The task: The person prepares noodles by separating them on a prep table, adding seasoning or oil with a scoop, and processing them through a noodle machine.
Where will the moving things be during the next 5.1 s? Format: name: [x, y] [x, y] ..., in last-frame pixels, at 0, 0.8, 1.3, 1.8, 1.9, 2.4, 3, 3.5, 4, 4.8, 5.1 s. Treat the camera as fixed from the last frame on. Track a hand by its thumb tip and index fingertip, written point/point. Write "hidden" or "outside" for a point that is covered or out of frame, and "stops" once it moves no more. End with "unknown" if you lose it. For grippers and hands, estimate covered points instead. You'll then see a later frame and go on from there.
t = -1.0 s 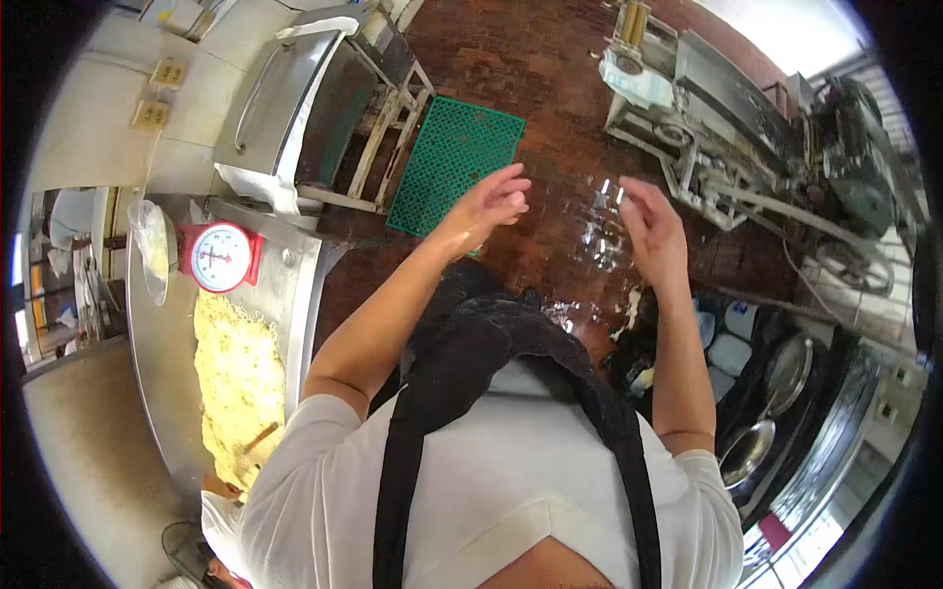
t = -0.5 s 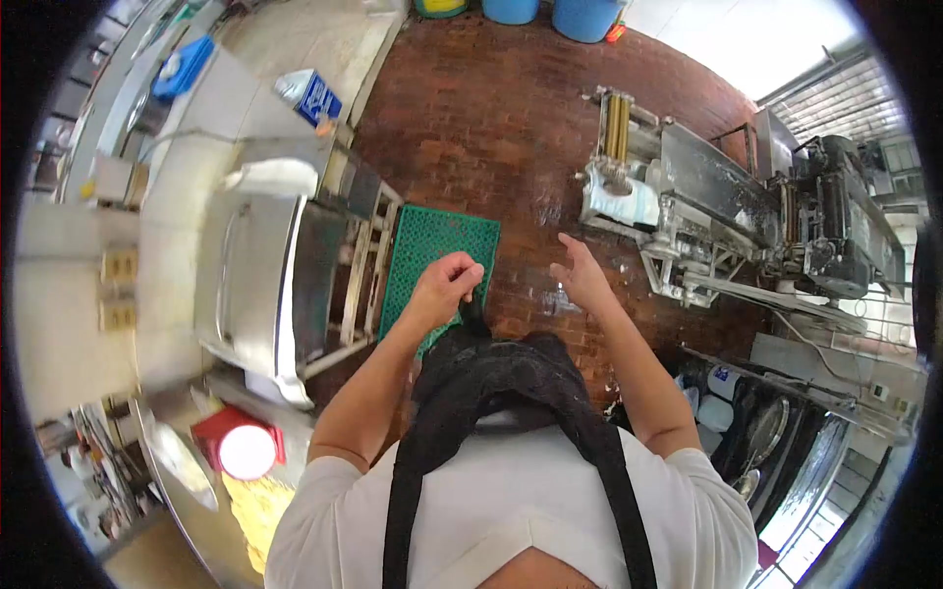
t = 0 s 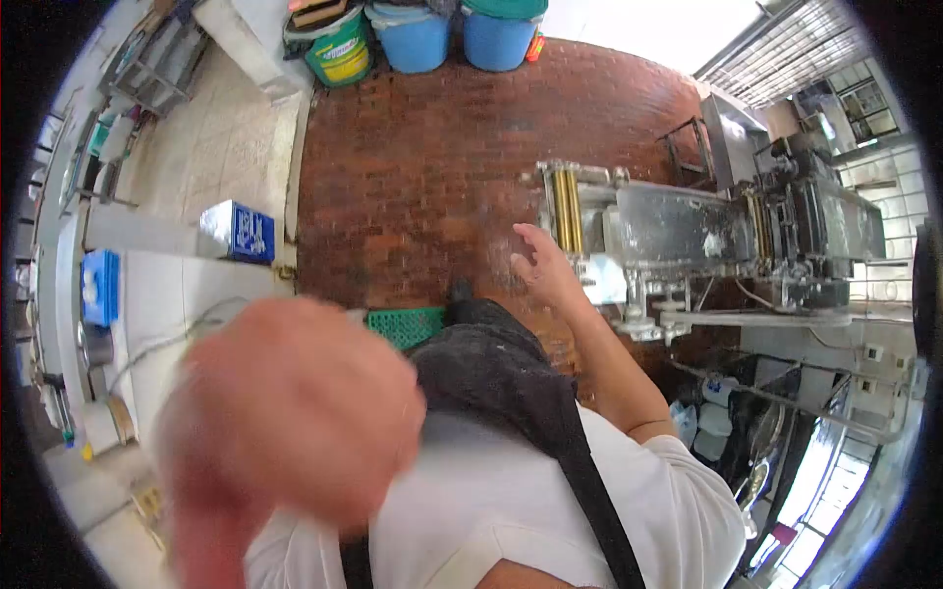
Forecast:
white cloth towel: hidden hidden hidden [819, 183] [819, 183] [819, 183] [822, 208] [836, 191] [854, 154] [792, 94] [792, 84]
left hand: outside/[335, 504] outside outside/[601, 1] [695, 26]/[698, 35] [710, 37]/[718, 48] [767, 100]/[765, 106] [806, 201]/[809, 204] [839, 193]/[838, 199] [849, 143]/[851, 148] [785, 83]/[785, 95] [787, 94]/[778, 101]
right hand: [514, 258]/[518, 228] [568, 44]/[582, 40] [624, 16]/[629, 17] [691, 37]/[704, 44] [707, 46]/[722, 56] [762, 90]/[770, 100] [777, 116]/[778, 129] [784, 118]/[784, 131] [783, 116]/[782, 129] [762, 95]/[769, 101] [780, 81]/[787, 92]

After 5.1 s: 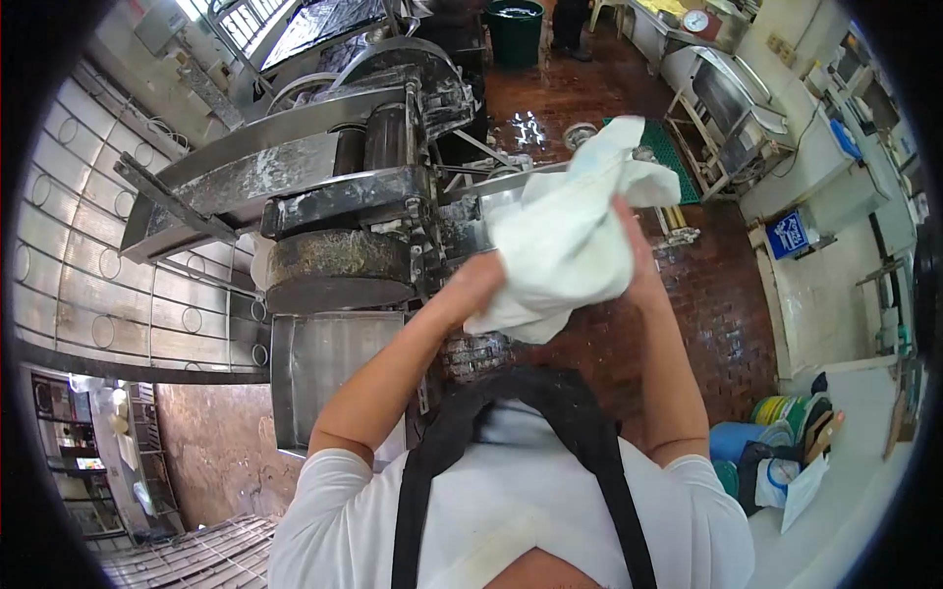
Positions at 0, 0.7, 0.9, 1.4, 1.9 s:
white cloth towel: [567, 240] [538, 235] [480, 250] [531, 246] [626, 201]
left hand: [516, 274]/[523, 271] [553, 217]/[560, 206] [577, 251]/[584, 238] [559, 242]/[569, 196] [627, 169]/[614, 128]
right hand: [588, 255]/[608, 197] [532, 234]/[537, 210] [462, 314]/[446, 275] [612, 225]/[597, 170] [704, 63]/[658, 23]

